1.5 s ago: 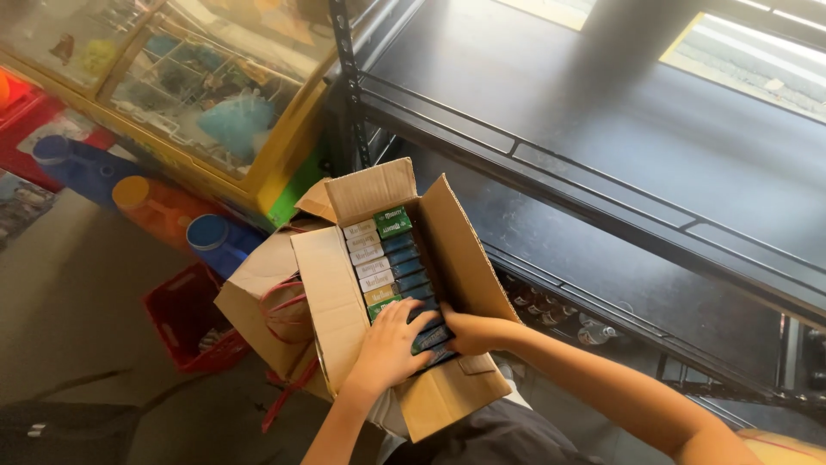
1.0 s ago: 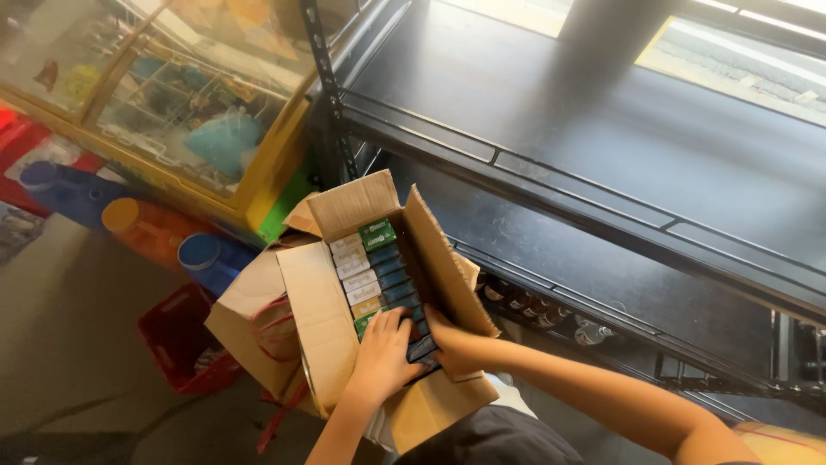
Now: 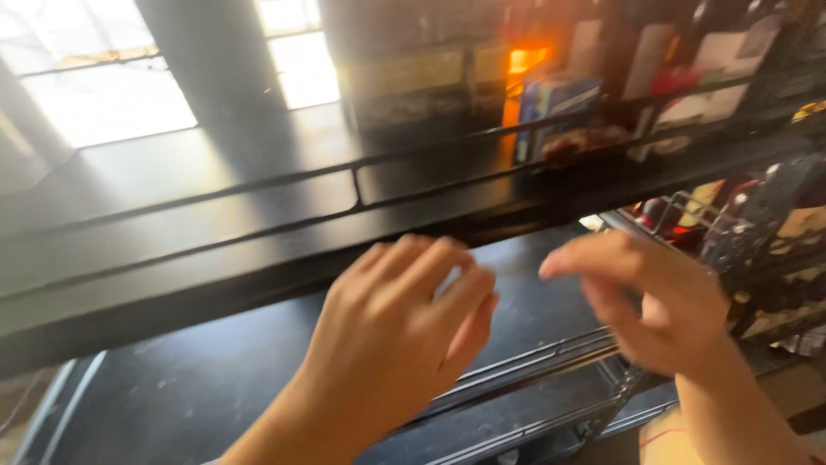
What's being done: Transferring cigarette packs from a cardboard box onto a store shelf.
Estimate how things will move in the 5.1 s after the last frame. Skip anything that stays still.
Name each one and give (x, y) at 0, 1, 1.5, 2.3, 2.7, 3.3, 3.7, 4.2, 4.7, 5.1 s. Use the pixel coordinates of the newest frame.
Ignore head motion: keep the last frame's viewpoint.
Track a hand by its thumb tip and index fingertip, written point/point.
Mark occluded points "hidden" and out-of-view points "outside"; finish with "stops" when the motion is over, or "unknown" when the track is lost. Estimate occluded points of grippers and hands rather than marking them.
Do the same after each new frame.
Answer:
blue Fortune cigarette pack: (565, 116) (560, 106) (564, 49) (241, 394) outside hidden hidden hidden hidden hidden
blue Fortune cigarette pack: hidden (510, 109) (504, 78) outside outside outside outside outside outside hidden
left hand: (487, 300)/(478, 288) (519, 92)/(525, 49) (504, 82)/(494, 61) outside outside outside outside outside outside outside
right hand: (585, 273)/(565, 262) (578, 92)/(563, 65) (605, 8)/outside (313, 352)/(293, 311) outside outside outside outside outside outside

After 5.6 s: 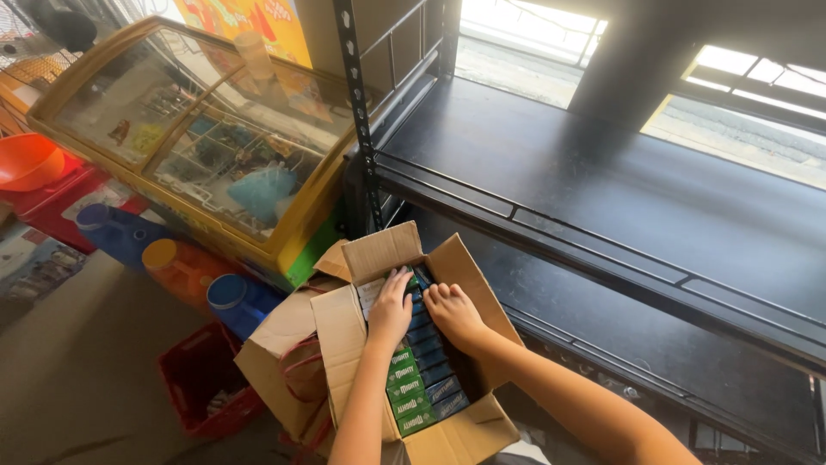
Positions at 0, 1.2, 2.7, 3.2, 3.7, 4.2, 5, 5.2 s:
blue Fortune cigarette pack: hidden outside outside outside outside (630, 257) (427, 358) (454, 368)
maroon cigarette pack: hidden outside outside hidden outside (784, 242) (489, 358) (496, 356)
left hand: (409, 297)/(410, 274) outside outside outside outside (623, 264)/(628, 197) (414, 360)/(424, 340) (448, 375)/(462, 358)
right hand: (437, 314)/(430, 294) outside outside unknown

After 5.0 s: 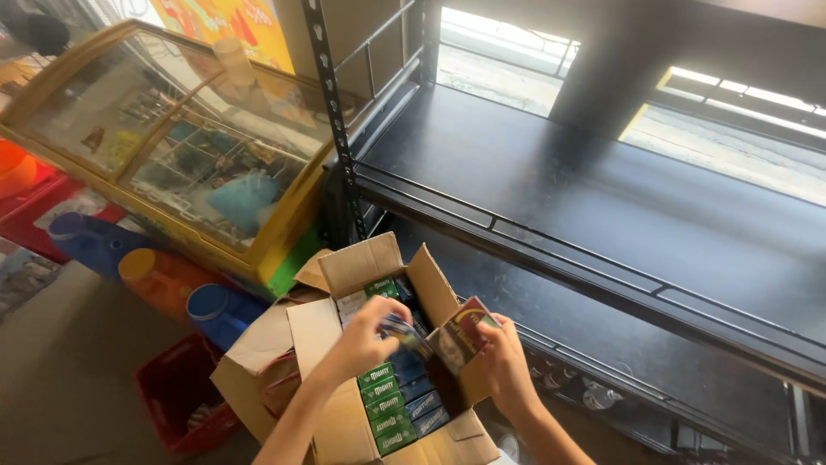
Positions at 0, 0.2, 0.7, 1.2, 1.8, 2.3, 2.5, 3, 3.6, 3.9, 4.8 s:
blue Fortune cigarette pack: (405, 336) (431, 346) hidden hidden hidden hidden hidden hidden hidden hidden hidden
maroon cigarette pack: (462, 336) (468, 334) (453, 349) (450, 358) (437, 353) (435, 348) (438, 350) hidden hidden hidden hidden
left hand: (394, 338)/(402, 320) (425, 353)/(439, 338) (420, 344)/(421, 328) (437, 361)/(427, 321) (422, 359)/(436, 334) (426, 347)/(432, 323) (427, 341)/(428, 312) (441, 367)/(428, 313) (447, 381)/(432, 321) (474, 376)/(469, 332) outside
right hand: (481, 326)/(475, 316) (491, 325)/(485, 316) (453, 359)/(465, 336) (448, 377)/(458, 357) (455, 399)/(439, 368) (451, 380)/(442, 362) (457, 387)/(444, 364) (449, 374)/(440, 350) (467, 371)/(460, 339) (483, 371)/(478, 349) outside

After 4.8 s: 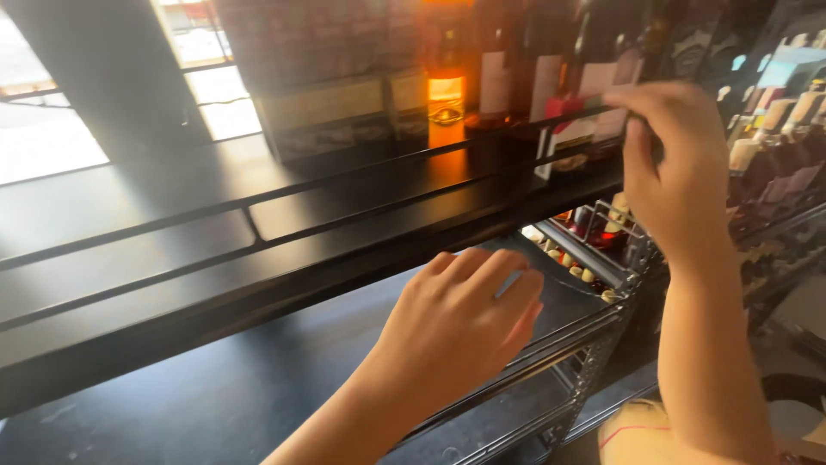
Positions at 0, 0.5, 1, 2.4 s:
red and white cigarette pack: (565, 136) (560, 129) (425, 75) outside
left hand: (536, 312)/(529, 294) (563, 209)/(557, 202) (449, 152)/(390, 82) outside
right hand: (631, 120)/(613, 106) (561, 101)/(537, 86) (469, 40)/(478, 56) outside

